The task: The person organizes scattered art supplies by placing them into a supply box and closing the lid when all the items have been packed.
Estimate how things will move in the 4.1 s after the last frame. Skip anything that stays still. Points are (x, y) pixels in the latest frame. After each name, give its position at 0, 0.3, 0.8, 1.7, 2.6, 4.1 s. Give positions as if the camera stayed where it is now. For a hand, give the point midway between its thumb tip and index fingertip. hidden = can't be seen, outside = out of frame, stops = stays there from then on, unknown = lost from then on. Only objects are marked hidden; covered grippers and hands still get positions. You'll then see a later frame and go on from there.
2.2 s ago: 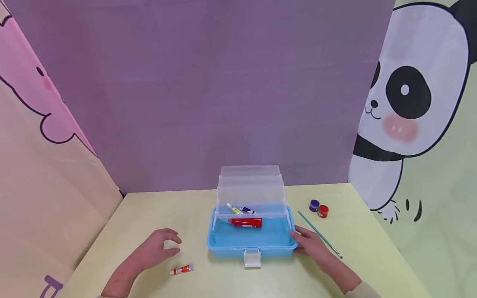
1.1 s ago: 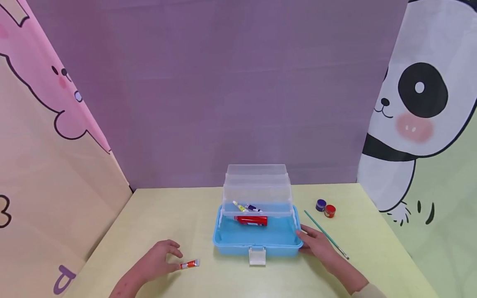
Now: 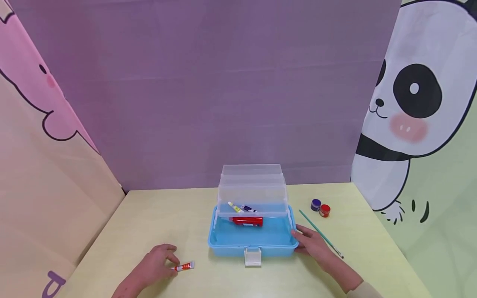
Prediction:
orange paint tube: (184, 267) (184, 267) (184, 265) (185, 239) (205, 213) (238, 196)
left hand: (173, 268) (173, 268) (173, 266) (175, 239) (194, 214) (226, 197)

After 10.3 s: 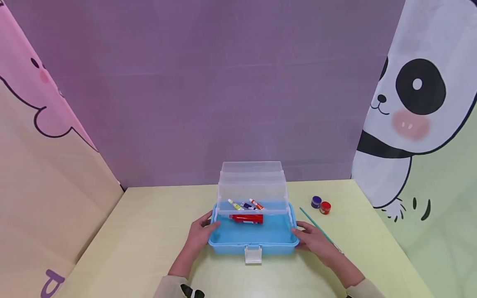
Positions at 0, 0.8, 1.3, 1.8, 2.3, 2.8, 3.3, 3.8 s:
right hand: (284, 224) (284, 223) (284, 224) (284, 224) (285, 223) (305, 204) (316, 197) (315, 202)

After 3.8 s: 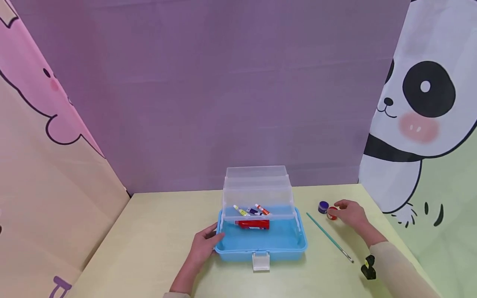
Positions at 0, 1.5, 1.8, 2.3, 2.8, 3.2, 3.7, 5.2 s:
red paint pot: (332, 214) (336, 206) (327, 200) (308, 186) (295, 177) (288, 173) (283, 175) (283, 180)
right hand: (322, 207) (327, 206) (318, 199) (300, 186) (287, 177) (279, 173) (275, 174) (292, 174)

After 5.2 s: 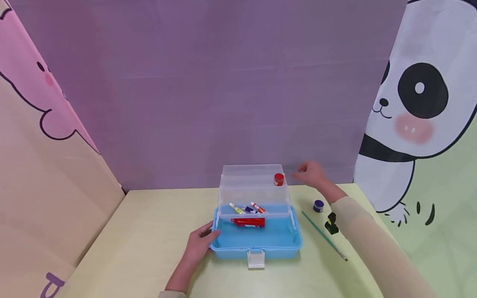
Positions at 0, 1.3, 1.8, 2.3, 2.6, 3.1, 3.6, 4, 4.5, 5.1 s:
purple paint pot: (318, 206) (318, 206) (317, 205) (318, 205) (318, 205) (314, 202) (307, 197) (298, 191) (287, 183) (274, 176)
right hand: (288, 173) (308, 200) (309, 205) (310, 205) (309, 205) (305, 201) (297, 195) (290, 190) (278, 184) (265, 177)

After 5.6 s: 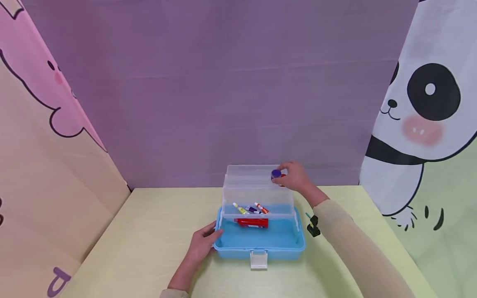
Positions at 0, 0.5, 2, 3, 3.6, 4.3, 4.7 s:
teal paintbrush: (309, 216) (309, 216) (309, 216) (309, 216) (309, 216) (328, 239) (326, 236)
right hand: (268, 175) (266, 175) (296, 188) (308, 221) (317, 236) (327, 247) (330, 246)

